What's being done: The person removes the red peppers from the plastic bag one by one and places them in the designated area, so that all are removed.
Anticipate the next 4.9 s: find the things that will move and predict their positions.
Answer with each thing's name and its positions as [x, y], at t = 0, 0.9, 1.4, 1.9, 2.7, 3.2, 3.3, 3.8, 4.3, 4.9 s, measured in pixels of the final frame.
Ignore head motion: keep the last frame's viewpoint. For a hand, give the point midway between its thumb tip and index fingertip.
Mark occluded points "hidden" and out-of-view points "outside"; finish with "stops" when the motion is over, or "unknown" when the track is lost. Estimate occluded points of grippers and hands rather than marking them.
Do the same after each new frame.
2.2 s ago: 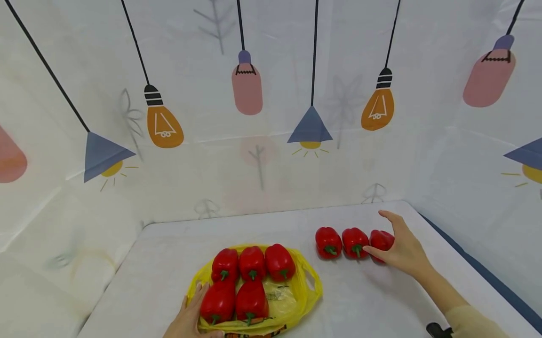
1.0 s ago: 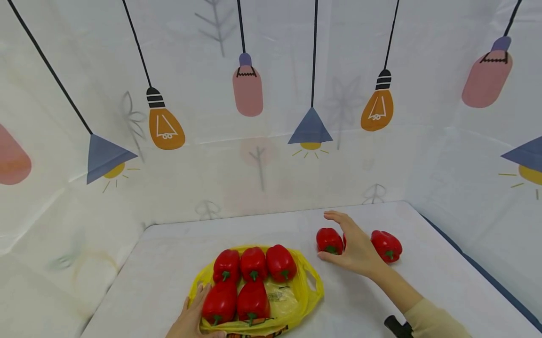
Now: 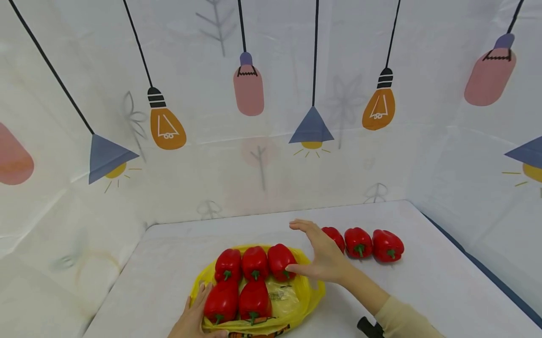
red bell pepper: [255, 300] [255, 300] [255, 300] [255, 300] [252, 300] [252, 300] [252, 300] [257, 282] [269, 267] [284, 257]
right hand: [289, 250] [262, 267] [251, 273] [245, 286] [242, 305] [242, 303] [242, 304] [247, 283] [261, 269] [276, 260]

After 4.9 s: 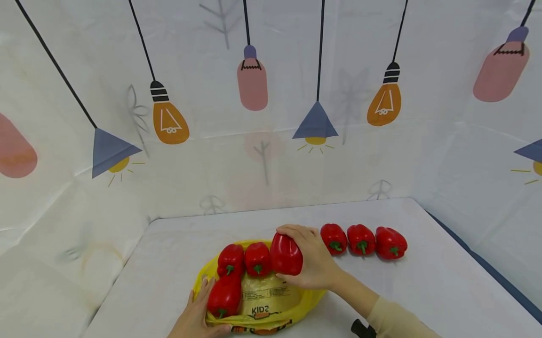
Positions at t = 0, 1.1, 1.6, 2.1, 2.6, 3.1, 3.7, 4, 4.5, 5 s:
red bell pepper: [286, 253] [324, 248] [339, 250] [352, 252] [350, 265] [346, 271] stops
right hand: [278, 257] [319, 250] [334, 251] [345, 254] [343, 267] [338, 273] [341, 264] [337, 259] [317, 259] [287, 263]

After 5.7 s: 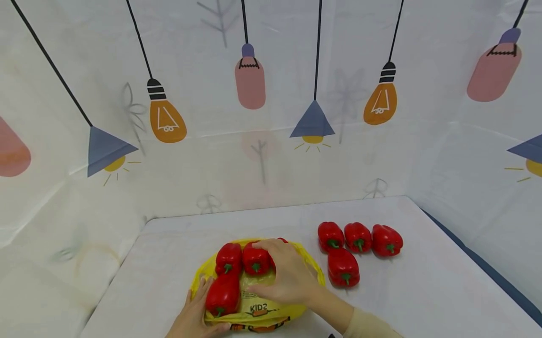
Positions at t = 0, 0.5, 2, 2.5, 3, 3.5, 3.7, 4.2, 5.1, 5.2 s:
red bell pepper: [223, 295] [223, 295] [219, 293] [218, 293] [218, 298] [224, 288] [226, 284] [238, 276] [270, 264] [274, 263]
right hand: [248, 271] [232, 274] [208, 290] [208, 296] [209, 304] [215, 291] [215, 288] [227, 278] [261, 266] [266, 264]

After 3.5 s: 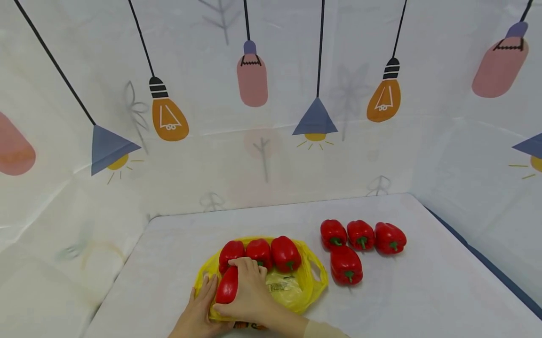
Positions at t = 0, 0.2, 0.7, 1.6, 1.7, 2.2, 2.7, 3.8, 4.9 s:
red bell pepper: [228, 285] [230, 282] [241, 274] [273, 262] [278, 260] [299, 253] [321, 252] [360, 248] [377, 262]
right hand: [219, 289] [219, 285] [231, 275] [264, 264] [269, 262] [291, 256] [314, 252] [356, 251] [371, 267]

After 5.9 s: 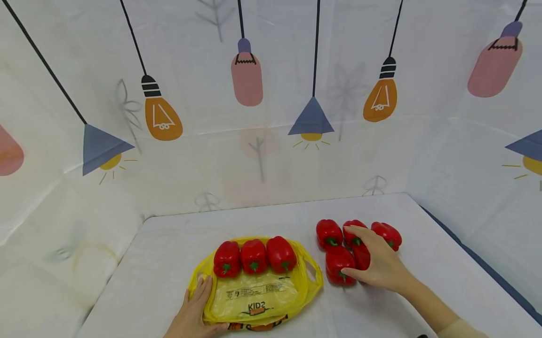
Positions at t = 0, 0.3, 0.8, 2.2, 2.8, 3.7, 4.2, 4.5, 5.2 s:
red bell pepper: [281, 254] [281, 254] [281, 254] [281, 254] [278, 254] [278, 255] [281, 251] [288, 248] [317, 244]
right hand: [347, 254] [333, 254] [308, 253] [274, 251] [272, 255] [272, 258] [273, 255] [281, 251] [310, 247]

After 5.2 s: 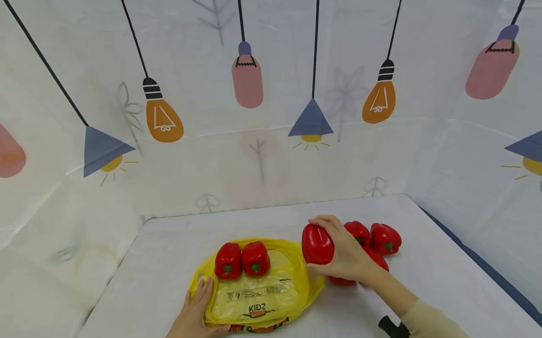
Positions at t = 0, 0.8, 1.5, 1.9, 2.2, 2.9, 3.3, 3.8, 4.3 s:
red bell pepper: [318, 244] [363, 244] [402, 249] [411, 254] [407, 259] [404, 272] [408, 276] stops
right hand: [311, 247] [358, 246] [395, 252] [406, 257] [403, 263] [397, 272] [389, 260] [364, 254] [333, 250]

